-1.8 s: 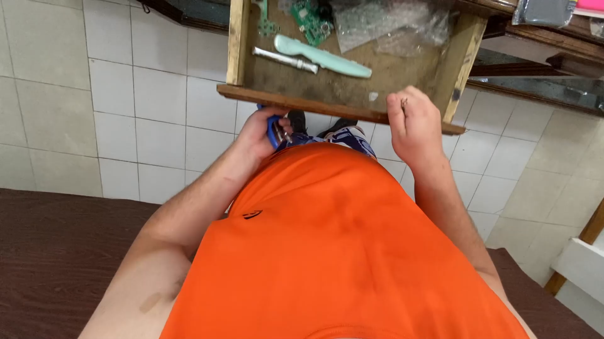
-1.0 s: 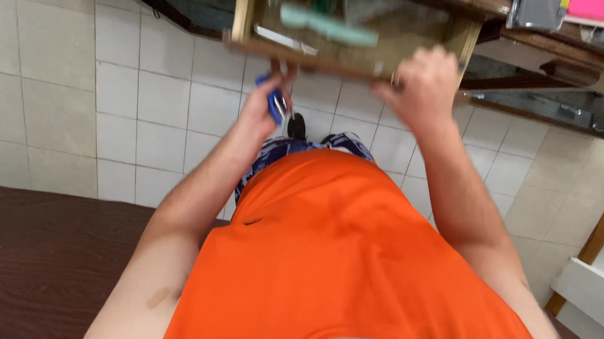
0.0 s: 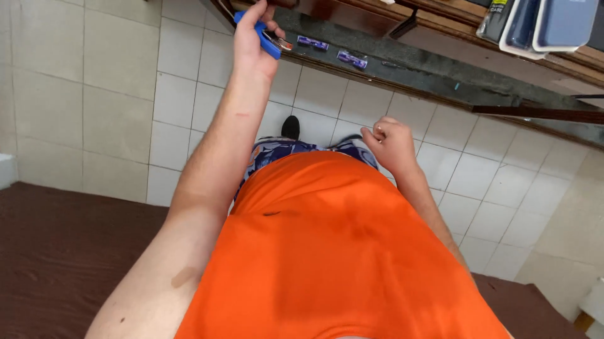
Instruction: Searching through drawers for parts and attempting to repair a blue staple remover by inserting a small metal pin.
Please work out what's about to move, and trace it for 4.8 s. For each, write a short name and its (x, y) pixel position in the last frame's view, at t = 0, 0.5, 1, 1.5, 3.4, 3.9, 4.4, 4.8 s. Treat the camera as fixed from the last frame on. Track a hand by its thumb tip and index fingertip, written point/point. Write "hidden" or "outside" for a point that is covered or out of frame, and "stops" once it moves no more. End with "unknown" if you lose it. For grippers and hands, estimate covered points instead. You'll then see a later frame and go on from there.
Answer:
blue stapler: (264, 36) (242, 98) (228, 121) (206, 16) hidden hidden hidden (120, 37)
wooden drawer with white plastic bag: (326, 9) (273, 38) (260, 43) (238, 25) stops
small white booklet: hidden hidden hidden (225, 11) hidden hidden hidden (179, 10)
small metal spring pin: (379, 133) (371, 106) (341, 86) (340, 90) (354, 109) stops
left hand: (264, 2)/(263, 6) (246, 65)/(248, 74) (242, 93)/(246, 96) (194, 36)/(193, 21) unknown
right hand: (364, 130)/(387, 142) (352, 95)/(364, 102) (323, 89)/(328, 70) (321, 91)/(328, 88) (333, 106)/(336, 106) (338, 107)/(339, 104) (336, 106)/(337, 102) (333, 107)/(335, 109)

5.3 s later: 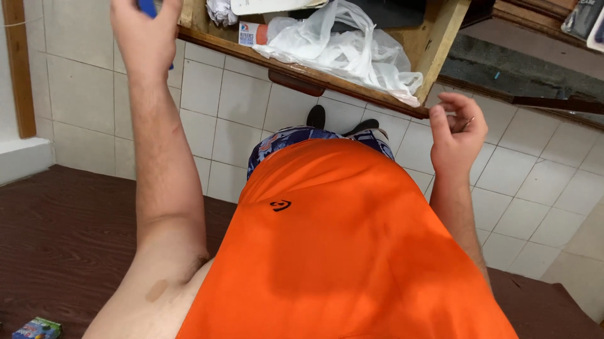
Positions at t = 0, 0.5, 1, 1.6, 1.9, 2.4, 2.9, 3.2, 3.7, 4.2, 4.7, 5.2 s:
blue stapler: (149, 11) (164, 59) (156, 69) (138, 90) (133, 87) (128, 85) (128, 102) (175, 35) outside outside outside (246, 1)
wooden drawer with white plastic bag: (316, 42) (310, 44) (310, 43) (309, 37) (310, 36) (312, 39) (306, 37) (314, 30) (317, 16) (316, 12) (321, 7) (318, 13)
small white booklet: (276, 5) (276, 5) (276, 5) (276, 5) (276, 5) (276, 5) (276, 5) outside outside outside stops
small metal spring pin: (465, 123) hidden hidden hidden hidden (379, 15) stops
left hand: outside (162, 14)/(159, 37) (167, 10)/(161, 34) (178, 19)/(167, 41) (179, 17)/(165, 38) (185, 24)/(169, 43) (239, 35)/outside (264, 6)/outside (278, 6)/outside outside outside (285, 3)/outside
right hand: (434, 106)/(438, 97) (409, 51)/(390, 7) (397, 35)/outside (400, 24)/outside (401, 18)/outside (403, 31)/outside (396, 25)/outside (399, 22)/outside (400, 23)/outside (408, 9)/outside (407, 17)/outside (405, 15)/outside

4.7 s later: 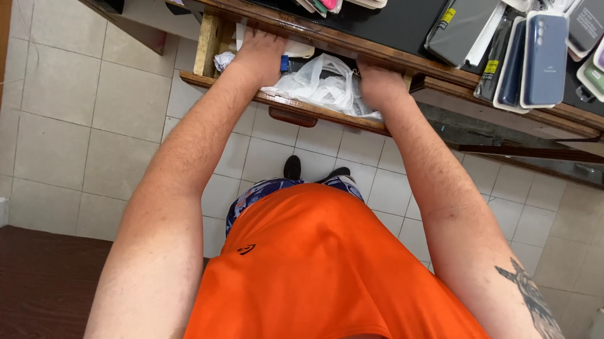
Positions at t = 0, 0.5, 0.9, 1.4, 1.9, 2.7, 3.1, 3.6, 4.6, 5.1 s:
blue stapler: (283, 63) (265, 69) stops
wooden drawer with white plastic bag: (302, 75) (300, 80) (298, 81) (297, 83) (292, 91) (289, 96) stops
small white booklet: (281, 42) (280, 42) (279, 43) (273, 46) (263, 55) (270, 60) (264, 76) (290, 79) (328, 88) (328, 88)
small metal spring pin: (356, 72) (356, 72) (356, 72) (356, 72) (356, 72) (345, 90) (359, 78) (405, 73) (394, 64) (392, 65)
left hand: (274, 68)/(281, 44) (271, 72)/(263, 36) (266, 65)/(262, 31) (265, 75)/(264, 39) (268, 93)/(245, 34) (270, 53)/(254, 34) (265, 49)/(256, 43) (300, 52)/(293, 55) (234, 106)/(234, 106) (225, 158)/(222, 156)
right hand: (367, 84)/(356, 58) (366, 82)/(355, 60) (364, 82)/(354, 63) (364, 82)/(356, 62) (358, 99)/(349, 68) (352, 89)/(350, 92) (369, 82)/(362, 80) (410, 83)/(406, 80) (377, 55)/(378, 57) (379, 61)/(377, 67)

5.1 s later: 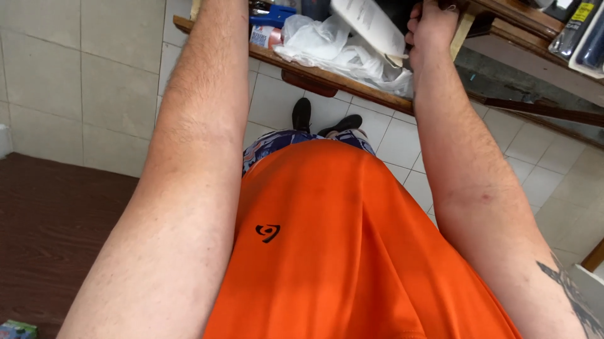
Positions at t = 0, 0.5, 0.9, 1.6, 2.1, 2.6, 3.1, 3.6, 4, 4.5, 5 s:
blue stapler: (270, 14) (270, 14) (270, 14) (251, 71) (161, 109) (153, 147) (122, 129) (221, 109) (283, 71) (459, 124) (576, 128)
wooden drawer with circuit boards: (547, 57) (547, 57) (547, 57) (547, 57) (547, 57) (547, 57) (547, 57) (547, 57) (547, 57) (547, 57) (553, 77)
wooden drawer with white plastic bag: (326, 42) (326, 42) (326, 42) (312, 73) (290, 87) (279, 101) (297, 69) (334, 5) outside outside outside
small metal spring pin: (451, 8) (438, 45) hidden hidden hidden hidden hidden hidden hidden (545, 170) outside
left hand: (232, 115)/(229, 112) (212, 38)/(204, 32) (234, 32)/(223, 23) (223, 62)/(229, 34) (162, 84)/(149, 85) (154, 112)/(144, 112) (158, 100)/(138, 102) (254, 59)/(250, 66) (285, 49)/(276, 49) (412, 94)/(402, 93) (479, 80)/(525, 45)
right hand: outside/(425, 6) (428, 17)/(422, 22) (457, 81)/(462, 59) (393, 127)/(395, 107) (365, 165)/(371, 142) (356, 188)/(360, 163) (372, 157)/(382, 141) (435, 113)/(417, 123) (368, 79)/(389, 71) (564, 124)/(531, 115) outside/(599, 97)

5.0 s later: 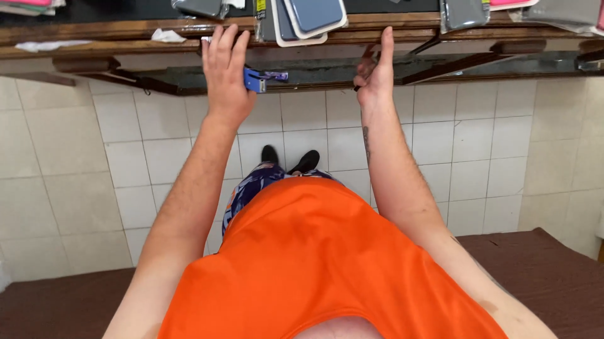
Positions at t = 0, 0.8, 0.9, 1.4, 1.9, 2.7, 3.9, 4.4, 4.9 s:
blue stapler: (254, 81) (237, 150) (241, 160) (255, 184) (276, 193) (454, 156) (466, 143) (457, 157) (456, 165)
wooden drawer with circuit boards: (321, 42) (323, 105) (319, 111) (314, 123) (322, 67) (368, 49) hidden hidden hidden
wooden drawer with screen protectors: (519, 43) hidden hidden hidden hidden (543, 42) (598, 83) (567, 74) (545, 80)
small metal spring pin: (358, 88) (359, 174) (359, 184) (357, 204) (364, 117) (508, 79) (572, 160) (557, 168) (541, 177)
left hand: (250, 72)/(247, 32) (241, 162)/(246, 157) (242, 171)/(251, 168) (244, 194)/(264, 179) (274, 193)/(282, 190) (458, 164)/(445, 157) (455, 141)/(471, 135) (451, 159)/(461, 150) (448, 168)/(459, 159)
right hand: (389, 32)/(373, 41) (402, 139)/(382, 139) (402, 151)/(381, 150) (403, 177)/(380, 173) (393, 68)/(375, 65) (579, 30)/(535, 33) outside/(588, 125) (603, 129)/(553, 133) (578, 143)/(535, 145)

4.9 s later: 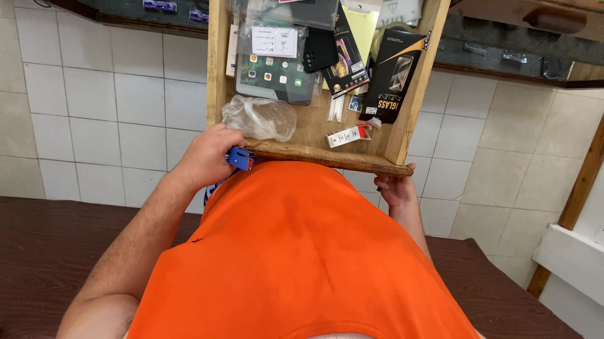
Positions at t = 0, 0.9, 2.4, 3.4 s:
blue stapler: (239, 158) (253, 47) (466, 136) (447, 183)
wooden drawer with screen protectors: (321, 85) (320, 27) hidden hidden
wooden drawer with green cloth: (538, 15) (538, 15) (565, 99) (557, 139)
small metal spring pin: (379, 189) (405, 108) hidden hidden
left hand: (234, 160)/(237, 153) (259, 23)/(246, 33) (456, 143)/(469, 129) (442, 188)/(446, 176)
right hand: (418, 162)/(386, 156) (438, 57)/(422, 73) (566, 154)/(596, 144) (552, 194)/(566, 184)

